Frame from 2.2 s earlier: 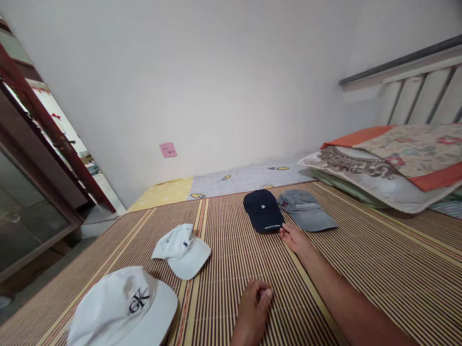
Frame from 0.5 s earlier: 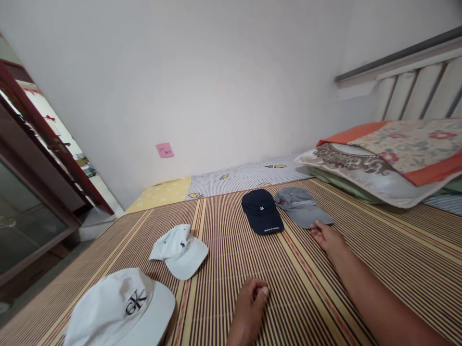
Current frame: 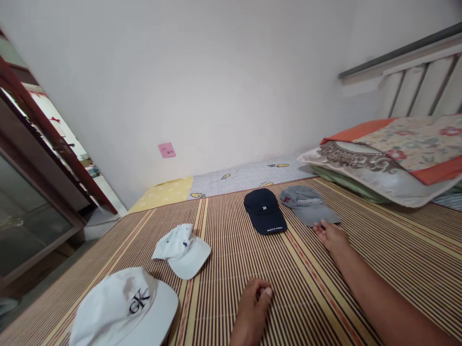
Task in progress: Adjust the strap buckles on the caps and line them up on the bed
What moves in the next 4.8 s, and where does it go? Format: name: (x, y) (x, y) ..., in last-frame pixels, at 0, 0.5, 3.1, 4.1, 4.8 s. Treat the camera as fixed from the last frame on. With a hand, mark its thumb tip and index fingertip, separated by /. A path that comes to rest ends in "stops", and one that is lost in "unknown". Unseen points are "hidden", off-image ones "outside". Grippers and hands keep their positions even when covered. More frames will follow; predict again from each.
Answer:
right hand: (323, 215)/(320, 214) (323, 230)/(325, 229) unknown

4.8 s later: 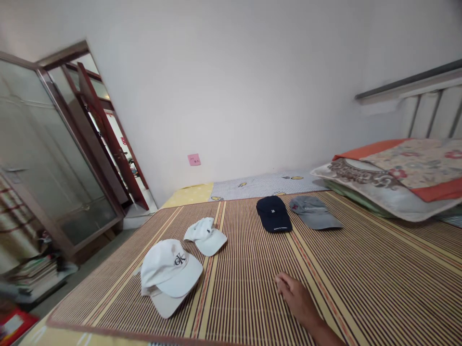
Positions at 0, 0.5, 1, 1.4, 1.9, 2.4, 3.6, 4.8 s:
white cap with navy pony logo: (206, 235) (206, 235) (205, 234) (225, 232) (271, 257) (305, 247) (271, 278) (269, 275)
right hand: (275, 277)/(280, 292) (272, 273)/(273, 283) (270, 271)/(272, 281) (269, 266)/(270, 277) (289, 249)/(276, 253) (320, 248)/(310, 244) (288, 259)/(283, 254) (280, 261)/(275, 256)

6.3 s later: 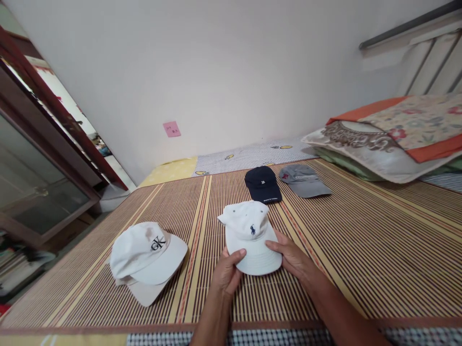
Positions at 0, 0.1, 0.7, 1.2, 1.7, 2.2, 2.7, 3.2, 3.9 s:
right hand: (265, 242)/(257, 229) (265, 242)/(257, 229) (262, 241)/(260, 227) (260, 241)/(262, 231) (261, 241)/(258, 232) (263, 245)/(254, 230) (258, 244)/(255, 234) (257, 245)/(254, 236) (260, 245)/(255, 238)

